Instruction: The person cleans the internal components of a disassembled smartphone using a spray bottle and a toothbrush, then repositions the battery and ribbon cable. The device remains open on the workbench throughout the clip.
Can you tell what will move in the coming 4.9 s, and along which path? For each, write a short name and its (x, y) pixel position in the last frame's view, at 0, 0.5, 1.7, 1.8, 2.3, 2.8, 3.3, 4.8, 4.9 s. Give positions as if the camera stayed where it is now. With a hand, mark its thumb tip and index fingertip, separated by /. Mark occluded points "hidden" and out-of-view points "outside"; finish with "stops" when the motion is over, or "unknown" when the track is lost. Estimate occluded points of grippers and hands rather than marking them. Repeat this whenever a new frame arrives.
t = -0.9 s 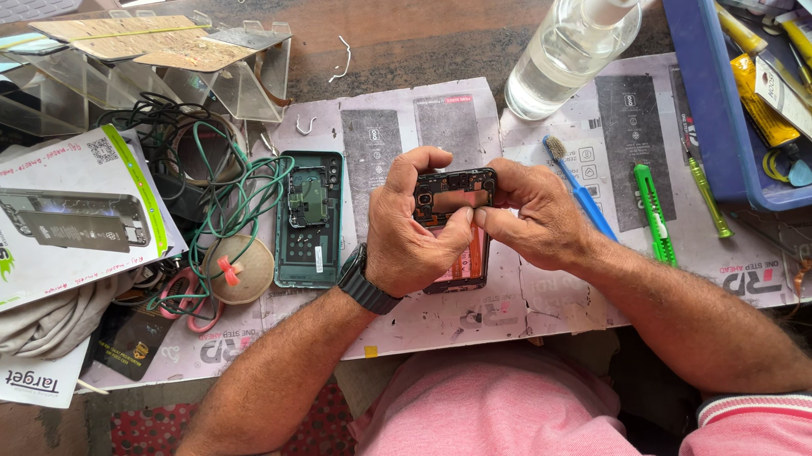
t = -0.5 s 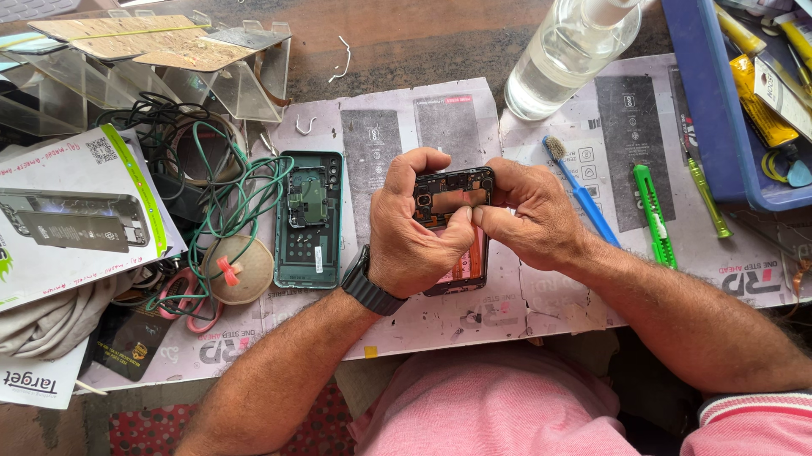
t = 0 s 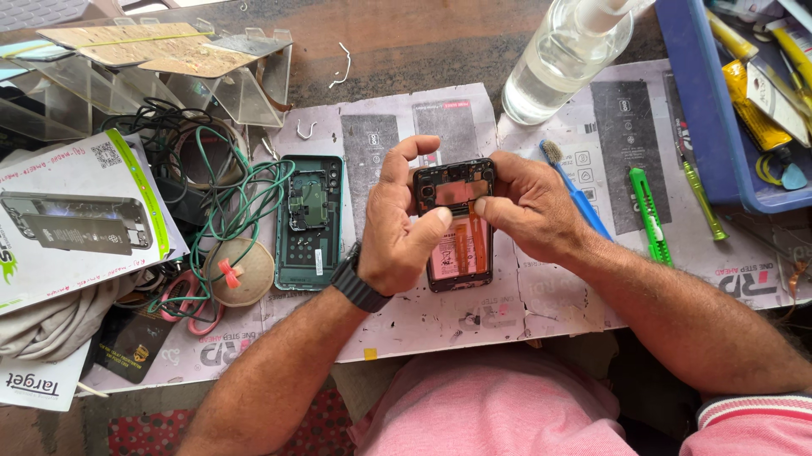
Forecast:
left hand: (440, 214)/(431, 139) (443, 214)/(436, 142) (449, 206)/(440, 146) (450, 205)/(441, 148) stops
right hand: (481, 205)/(472, 197) (484, 196)/(468, 179) (472, 211)/(471, 187) (477, 211)/(469, 187) (473, 207)/(473, 193) (475, 211)/(475, 194) (476, 213)/(469, 195) (479, 223)/(476, 195) (475, 224)/(474, 196)

